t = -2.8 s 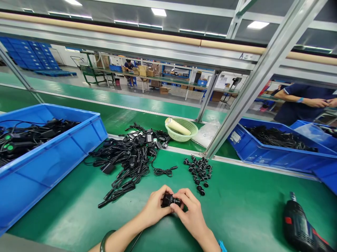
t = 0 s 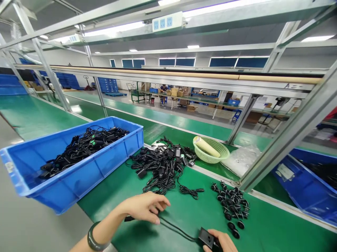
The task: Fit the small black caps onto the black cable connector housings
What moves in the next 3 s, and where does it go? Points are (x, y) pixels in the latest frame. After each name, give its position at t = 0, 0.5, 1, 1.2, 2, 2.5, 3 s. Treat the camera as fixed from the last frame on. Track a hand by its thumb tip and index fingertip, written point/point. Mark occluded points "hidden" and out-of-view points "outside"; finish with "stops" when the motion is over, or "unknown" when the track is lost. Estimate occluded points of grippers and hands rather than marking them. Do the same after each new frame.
black connector housing with cable: hidden hidden hidden (153, 155) (191, 228) (192, 229) (193, 232)
small black cap: hidden (235, 230) (238, 236) (231, 231) (202, 232) (200, 233) (202, 237)
left hand: (160, 226)/(171, 207) (182, 155)/(176, 152) unknown

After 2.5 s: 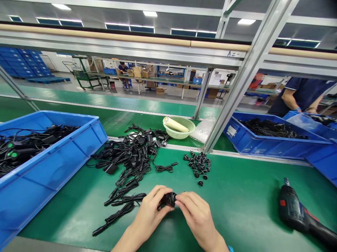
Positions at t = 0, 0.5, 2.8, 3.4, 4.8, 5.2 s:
black connector housing with cable: (167, 200) (169, 202) (179, 205) stops
black connector housing with cable: hidden hidden (96, 134) (170, 186) (170, 183) (146, 188)
small black cap: (174, 200) (176, 202) (182, 214) stops
small black cap: hidden hidden (201, 183) (177, 186) hidden hidden
left hand: (170, 204)/(172, 194) (169, 206)/(173, 196) (98, 128)/(99, 131) (168, 191)/(170, 186) (128, 182)/(132, 168) (103, 161)/(107, 156)
right hand: (181, 202)/(177, 200) (178, 201)/(181, 205) (202, 184)/(201, 178) (183, 188)/(176, 185) (169, 183)/(172, 178) (154, 190)/(146, 179)

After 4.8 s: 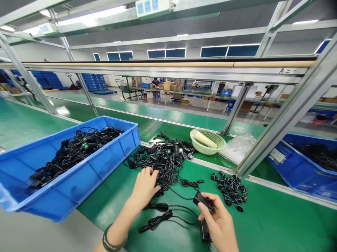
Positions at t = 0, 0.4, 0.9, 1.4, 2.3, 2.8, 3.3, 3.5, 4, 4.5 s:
black connector housing with cable: (203, 202) (179, 200) (170, 213) (227, 214) (205, 204) stops
black connector housing with cable: hidden hidden hidden hidden (128, 149) (187, 193) (190, 208) (189, 209) (186, 210) (185, 213)
small black cap: hidden hidden hidden (242, 232) (221, 214) (213, 207) hidden hidden hidden hidden
small black cap: hidden hidden hidden hidden hidden hidden (202, 210) (197, 211) (193, 212) (193, 216)
left hand: (157, 188)/(161, 174) (142, 163)/(143, 158) (141, 169)/(141, 167) (131, 158)/(134, 158) (131, 155)/(131, 144) (193, 201)/(190, 188) (194, 220)/(196, 204) (192, 221)/(195, 205) (190, 221)/(192, 204) (187, 221)/(191, 207)
right hand: (200, 202)/(201, 197) (183, 204)/(176, 190) (173, 220)/(165, 203) (217, 221)/(223, 205) (203, 207)/(199, 196) (231, 205)/(228, 200) (208, 215)/(204, 213) (203, 216)/(198, 212) (199, 217)/(195, 212) (197, 213)/(200, 224)

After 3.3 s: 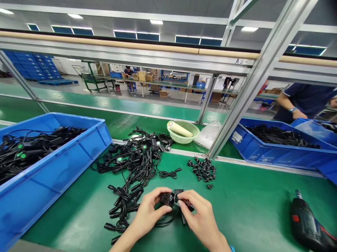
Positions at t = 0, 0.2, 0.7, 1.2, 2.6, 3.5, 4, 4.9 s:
black connector housing with cable: (166, 199) (165, 201) (161, 203) (161, 206) (172, 203) hidden hidden hidden
black connector housing with cable: hidden hidden hidden hidden (119, 150) (176, 202) (174, 208) (178, 189)
small black cap: (176, 199) (172, 201) (168, 203) (168, 207) hidden hidden hidden hidden
small black cap: hidden hidden hidden hidden (211, 191) (191, 200) (182, 208) (187, 202)
left hand: (171, 209)/(172, 194) (169, 211)/(171, 195) (166, 212)/(168, 196) (164, 213)/(166, 198) (121, 150)/(123, 143) (180, 213)/(182, 197) (180, 217)/(182, 201) (185, 210)/(180, 183)
right hand: (182, 202)/(178, 201) (178, 204)/(173, 201) (173, 206)/(169, 203) (171, 203)/(175, 212) (172, 211)/(170, 197) (197, 200)/(194, 198) (186, 207)/(185, 209) (199, 182)/(197, 179)

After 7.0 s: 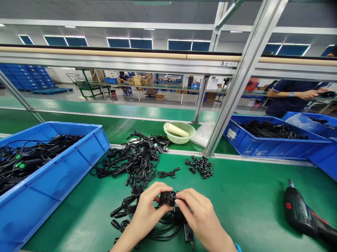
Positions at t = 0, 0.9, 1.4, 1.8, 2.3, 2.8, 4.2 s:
black connector housing with cable: (167, 199) (169, 202) (185, 174) (180, 187) (181, 186) (181, 186) hidden
black connector housing with cable: hidden hidden hidden hidden hidden (136, 143) (174, 192)
small black cap: (174, 199) (176, 203) (192, 176) (190, 181) (187, 187) (187, 187) hidden
small black cap: hidden hidden hidden hidden (192, 169) (190, 168) (183, 191)
left hand: (168, 205)/(173, 192) (169, 204)/(174, 194) (149, 191)/(154, 186) (154, 206)/(158, 201) (147, 146)/(154, 143) (142, 145)/(138, 139) (180, 199)/(180, 187)
right hand: (180, 201)/(177, 200) (178, 198)/(180, 205) (183, 178)/(184, 172) (181, 187)/(178, 183) (196, 177)/(193, 174) (193, 170)/(191, 170) (182, 193)/(186, 191)

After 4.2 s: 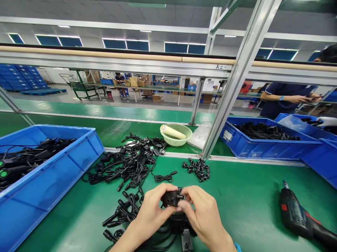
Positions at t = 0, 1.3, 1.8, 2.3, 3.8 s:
black connector housing with cable: hidden hidden hidden (122, 153) (163, 205)
left hand: (176, 206)/(176, 193) (155, 155)/(154, 151) unknown

